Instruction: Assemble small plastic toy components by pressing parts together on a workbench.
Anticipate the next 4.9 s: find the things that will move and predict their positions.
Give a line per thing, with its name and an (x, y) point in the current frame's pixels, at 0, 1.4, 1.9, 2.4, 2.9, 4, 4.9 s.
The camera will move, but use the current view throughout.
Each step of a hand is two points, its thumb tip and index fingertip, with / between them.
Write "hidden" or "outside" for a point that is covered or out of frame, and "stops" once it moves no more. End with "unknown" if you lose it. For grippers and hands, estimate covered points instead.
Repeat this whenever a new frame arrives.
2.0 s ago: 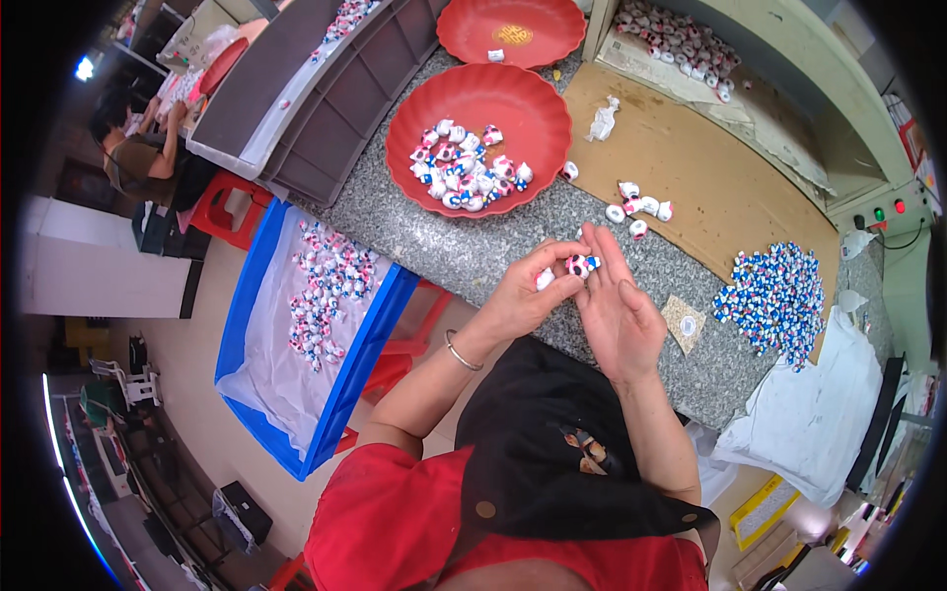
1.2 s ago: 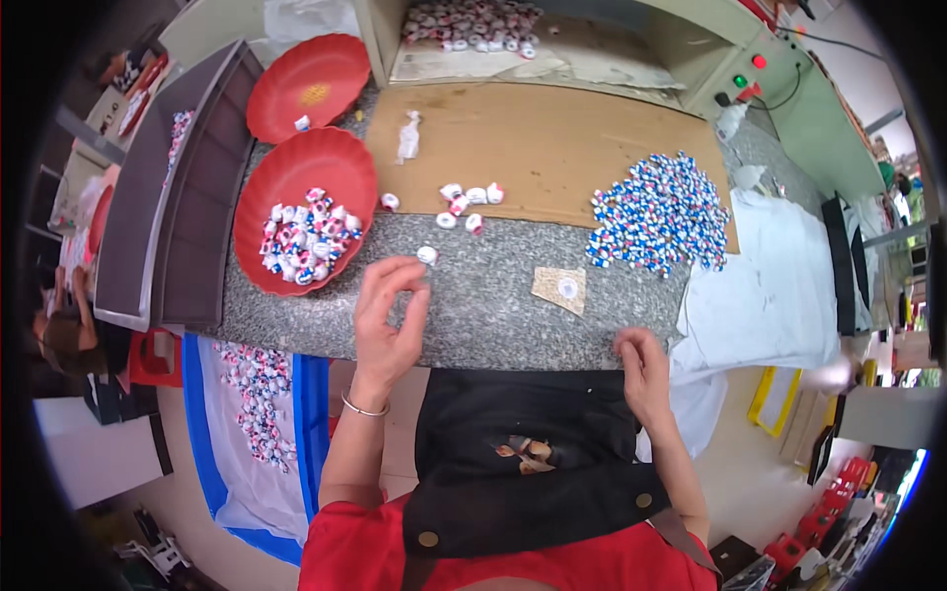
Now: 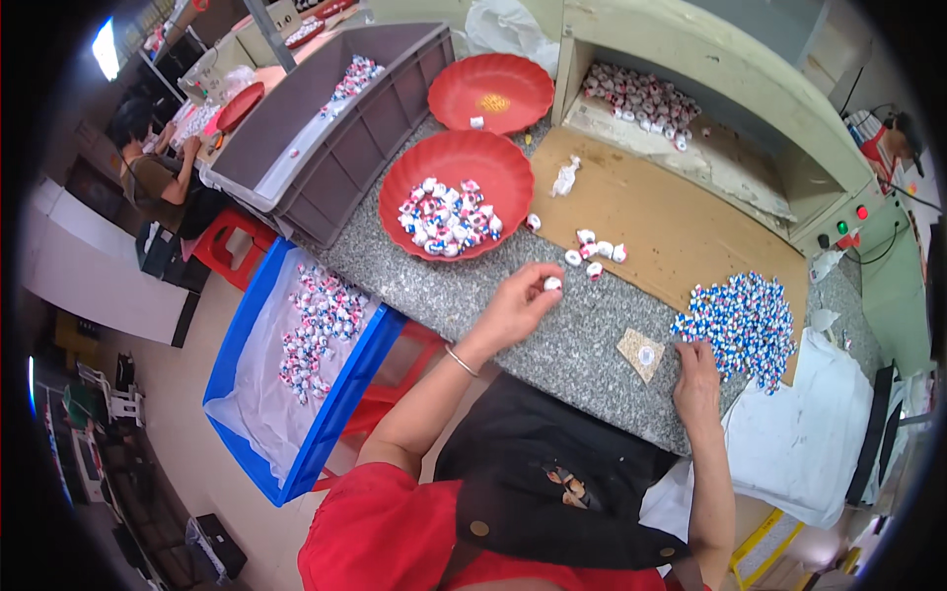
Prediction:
white and pink toy head: (552, 284) (582, 333) (581, 336) (594, 346) (589, 345) (617, 380) (608, 362)
left hand: (558, 296)/(561, 278) (577, 347)/(592, 316) (578, 350)/(591, 322) (586, 360)/(598, 330) (585, 361)/(596, 329) (611, 387)/(628, 366) (614, 377)/(632, 350)
right hand: (691, 366)/(683, 350) (678, 377)/(680, 375) (672, 380)/(672, 371) (686, 386)/(688, 378) (658, 363)/(655, 356) (637, 383)/(636, 370) (627, 376)/(623, 361)

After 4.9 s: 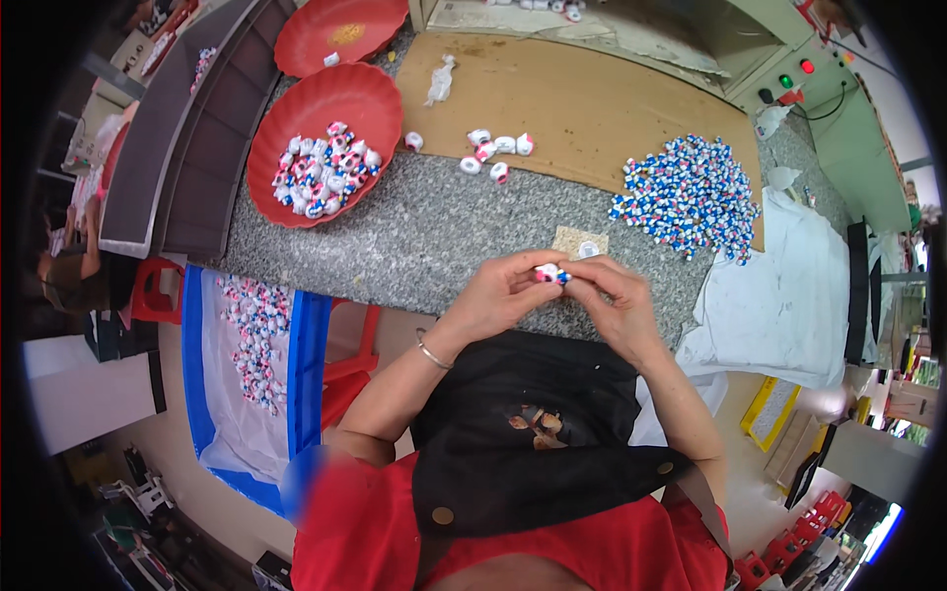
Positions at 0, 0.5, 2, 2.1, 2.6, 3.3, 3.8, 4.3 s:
white and pink toy head: (500, 173) (500, 173) (534, 245) (533, 246) (523, 258) (539, 262) (575, 292) (570, 280)
small blue toy body: hidden hidden (628, 275) (632, 275) (609, 259) (595, 249) (592, 286) (584, 277)
left hand: (556, 289)/(569, 253) (413, 200)/(407, 177) (526, 259)/(541, 225) (527, 260)/(540, 228) (523, 276)/(529, 239) (543, 279)/(545, 248) (569, 301)/(584, 276) (563, 277)/(585, 269)
right hand: (572, 285)/(561, 269) (621, 227)/(609, 212) (633, 279)/(626, 264) (636, 279)/(631, 266) (617, 264)/(617, 254) (605, 256)/(603, 244) (596, 293)/(592, 276) (585, 289)/(578, 272)

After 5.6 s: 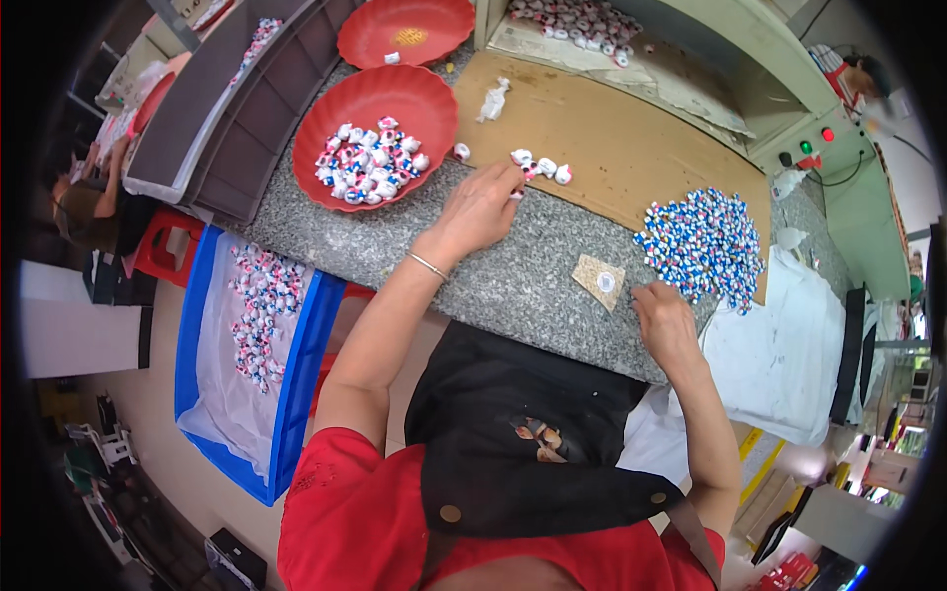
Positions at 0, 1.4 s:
white and pink toy head: (515, 194) (571, 290)
left hand: (507, 196)/(516, 187) (569, 306)/(577, 280)
right hand: (641, 307)/(639, 295) (610, 297)/(608, 286)

